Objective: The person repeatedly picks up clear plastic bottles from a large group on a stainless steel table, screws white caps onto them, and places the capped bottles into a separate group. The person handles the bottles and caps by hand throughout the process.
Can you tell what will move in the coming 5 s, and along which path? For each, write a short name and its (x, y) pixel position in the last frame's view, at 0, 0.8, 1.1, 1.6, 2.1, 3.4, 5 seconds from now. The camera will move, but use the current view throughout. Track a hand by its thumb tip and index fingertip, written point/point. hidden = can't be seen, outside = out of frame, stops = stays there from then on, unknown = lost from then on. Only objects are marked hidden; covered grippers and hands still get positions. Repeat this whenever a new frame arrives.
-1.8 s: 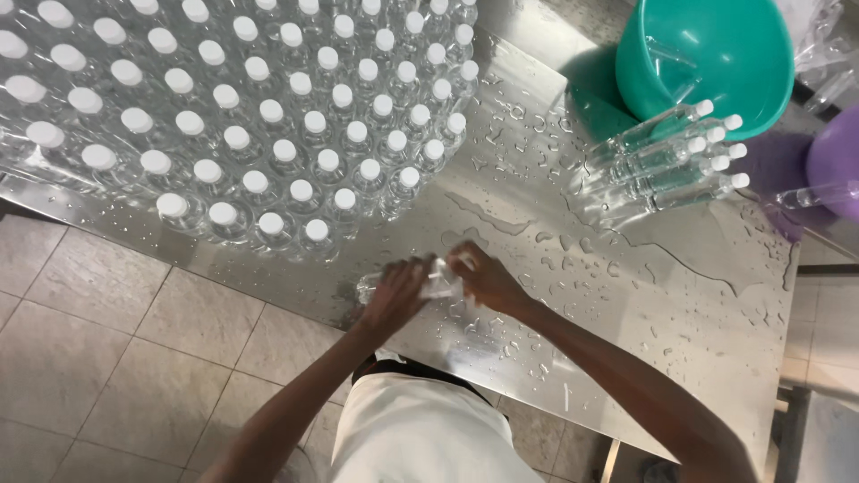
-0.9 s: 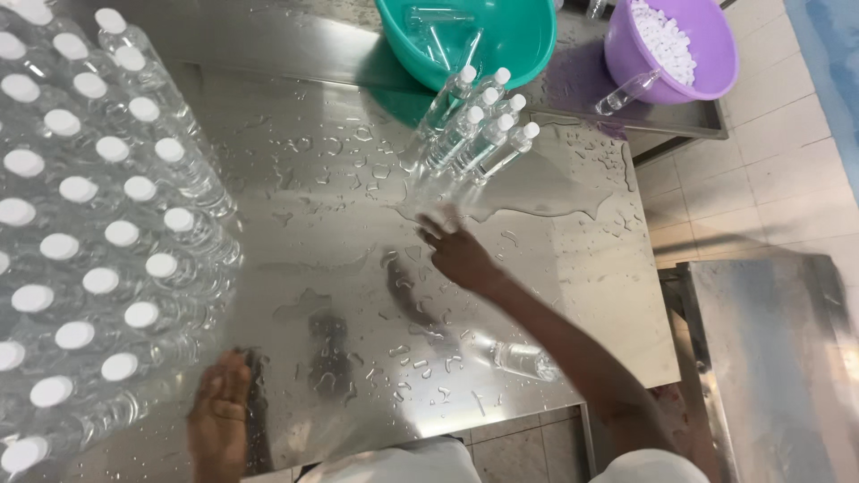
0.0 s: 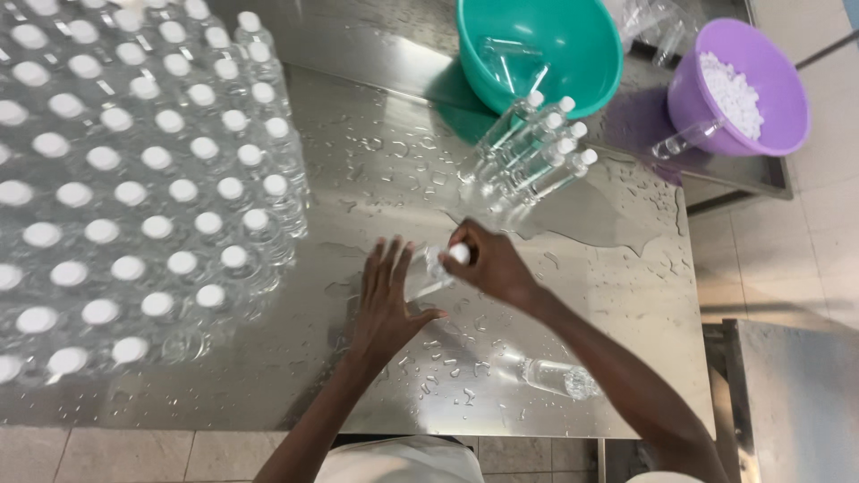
clear bottle with white cap: (429, 272) (329, 371) (324, 371) (314, 440) (329, 362) (347, 380) (223, 327)
left hand: (449, 315)/(411, 247) (354, 389)/(359, 337) (347, 380)/(353, 342) (317, 476)/(372, 407) (353, 384)/(353, 331) (351, 403)/(365, 349) (354, 336)/(341, 323)
right hand: (443, 257)/(455, 243) (381, 367)/(388, 342) (381, 359)/(395, 359) (351, 478)/(375, 421) (374, 319)/(395, 333) (399, 331)/(411, 348) (562, 144)/(576, 139)

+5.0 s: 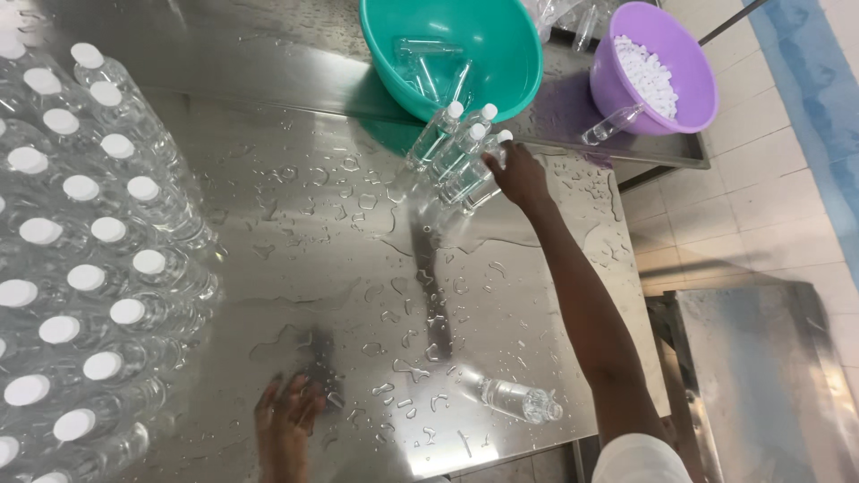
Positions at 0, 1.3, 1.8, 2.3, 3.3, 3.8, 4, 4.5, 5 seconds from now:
clear bottle with white cap: (463, 180) (293, 365) (294, 425) (282, 451) outside (273, 459) outside outside outside
left hand: (291, 396)/(276, 382) (302, 388)/(282, 360) outside/(299, 430) outside/(281, 464) outside/(310, 477) (281, 460)/(286, 422) (249, 474)/(205, 449) outside outside
right hand: (483, 154)/(498, 145) (368, 363)/(363, 342) (325, 427)/(331, 397) (326, 469)/(325, 421) (321, 480)/outside (304, 421)/(325, 443) outside/(211, 463) outside (484, 198)/(496, 177)

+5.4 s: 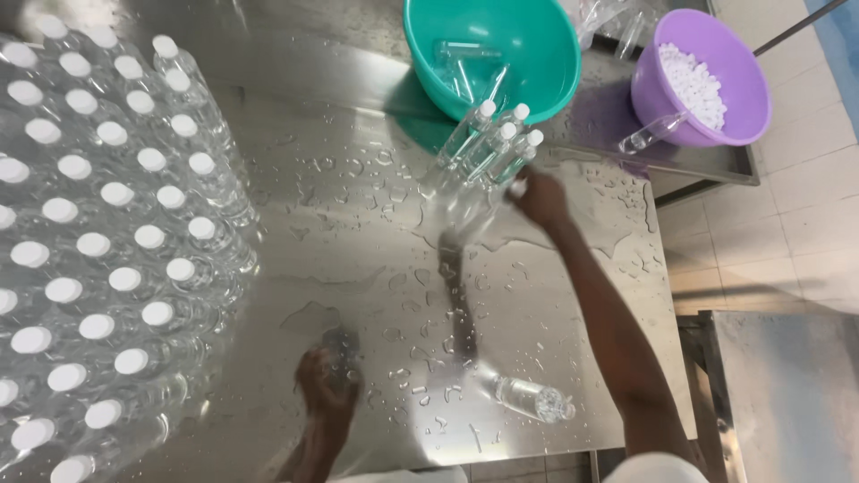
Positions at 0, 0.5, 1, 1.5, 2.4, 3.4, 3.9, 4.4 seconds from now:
clear bottle with white cap: (483, 215) (376, 348) (308, 363) (292, 435) (292, 457) (292, 410) (186, 442) (170, 433)
left hand: (359, 378)/(322, 351) (393, 372)/(377, 320) (336, 368)/(315, 347) (319, 470)/(322, 405) outside/(328, 416) (303, 405)/(308, 378) (232, 431)/(198, 417) (239, 436)/(245, 417)
right hand: (509, 188)/(518, 177) (408, 304)/(404, 298) (398, 355)/(395, 338) (347, 400)/(354, 366) (361, 407)/(376, 427) (342, 369)/(360, 384) (160, 454)/(171, 420) (370, 285)/(367, 238)

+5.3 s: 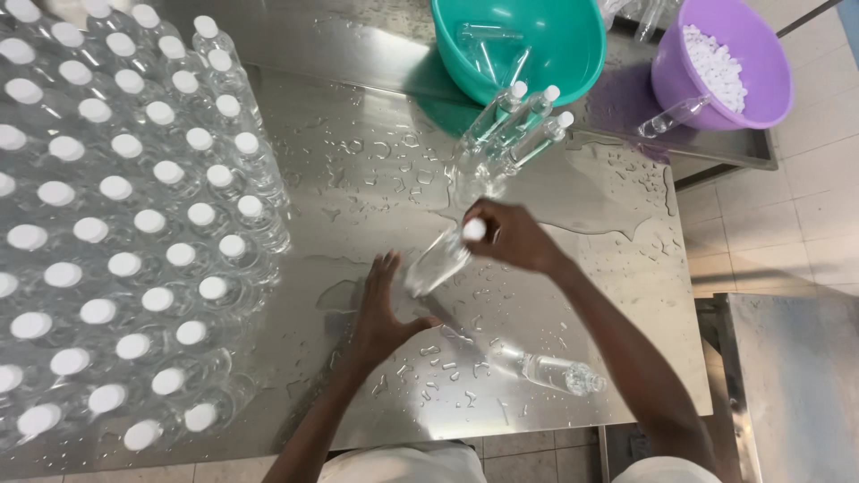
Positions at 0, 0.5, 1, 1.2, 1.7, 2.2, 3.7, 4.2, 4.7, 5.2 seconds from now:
clear bottle with white cap: (440, 260) (356, 346) (349, 349) (348, 352) (344, 355) (352, 344) (350, 400) (341, 467) (380, 373) (373, 353)
left hand: (442, 325)/(399, 258) (372, 342)/(364, 336) (359, 344)/(352, 342) (361, 346)/(355, 348) (362, 349)/(360, 344) (380, 379)/(357, 319) (376, 428)/(375, 376) (347, 480)/(374, 470) (400, 390)/(386, 351) (373, 350)/(386, 334)
right hand: (469, 244)/(467, 219) (433, 329)/(427, 319) (422, 352)/(418, 353) (416, 357)/(412, 357) (413, 361)/(407, 362) (411, 359)/(406, 361) (409, 362)/(429, 386) outside/(413, 435) (419, 327)/(436, 346) (425, 342)/(439, 356)

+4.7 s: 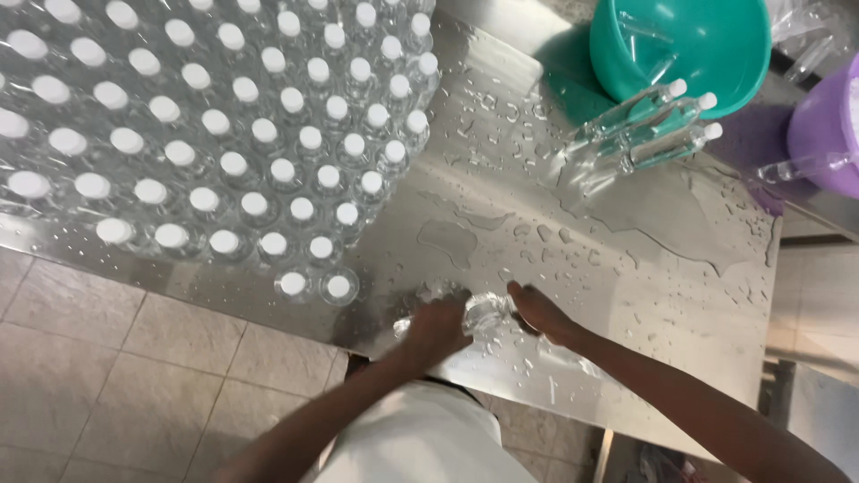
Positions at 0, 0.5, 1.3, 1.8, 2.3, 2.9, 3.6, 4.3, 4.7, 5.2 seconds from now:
clear bottle with white cap: (459, 318) (453, 300) (448, 335) (452, 310) (447, 311) (419, 285) (367, 264) stops
clear bottle with white cap: (621, 118) (621, 118) (621, 118) (621, 118) (621, 118) (621, 118) (621, 118) (583, 159) (535, 260) (489, 289)
left hand: (473, 339)/(467, 301) (453, 298)/(473, 286) (476, 353)/(473, 313) (444, 315)/(463, 292) (459, 334)/(463, 293) (434, 289)/(407, 258) (433, 305)/(436, 275) (526, 294)/(511, 248) (547, 287)/(530, 247) (518, 303)/(495, 284)
right hand: (505, 289)/(514, 311) (501, 306)/(512, 322) (510, 292)/(518, 321) (493, 307)/(509, 326) (496, 292)/(490, 290) (425, 271)/(431, 263) (550, 191)/(539, 175) (611, 139)/(625, 126) (587, 224)/(577, 203) (592, 276)/(583, 259)

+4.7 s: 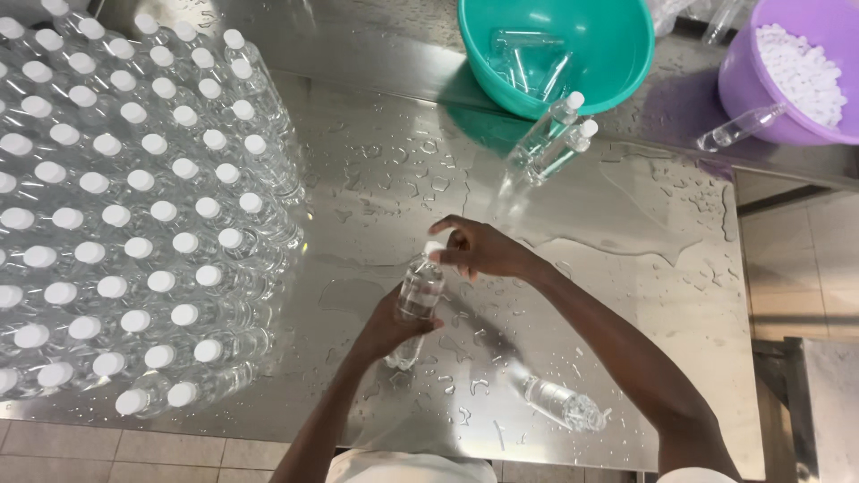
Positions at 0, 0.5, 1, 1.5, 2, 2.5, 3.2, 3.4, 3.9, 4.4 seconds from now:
clear bottle with white cap: (417, 303) (395, 337) (372, 378) (367, 407) (374, 421) (399, 400) (306, 337) (243, 322) (246, 309) (246, 309)
clear bottle with white cap: (554, 158) (554, 158) (554, 158) (554, 158) (554, 158) (554, 158) (554, 158) (554, 158) (552, 164) (483, 223)
left hand: (439, 328)/(424, 286) (418, 349)/(404, 330) (385, 421)/(392, 369) (373, 455)/(392, 402) (375, 452)/(416, 399) (410, 431)/(435, 385) (340, 344)/(296, 328) (332, 361)/(313, 347) (357, 377)/(344, 355) (422, 341)/(399, 297)
right hand: (443, 260)/(437, 237) (470, 311)/(464, 293) (410, 362)/(426, 341) (416, 397)/(431, 358) (419, 395)/(443, 390) (456, 346)/(476, 371) (287, 323)/(298, 306) (230, 328)/(236, 302) (573, 118)/(595, 111) (508, 208)/(520, 190)

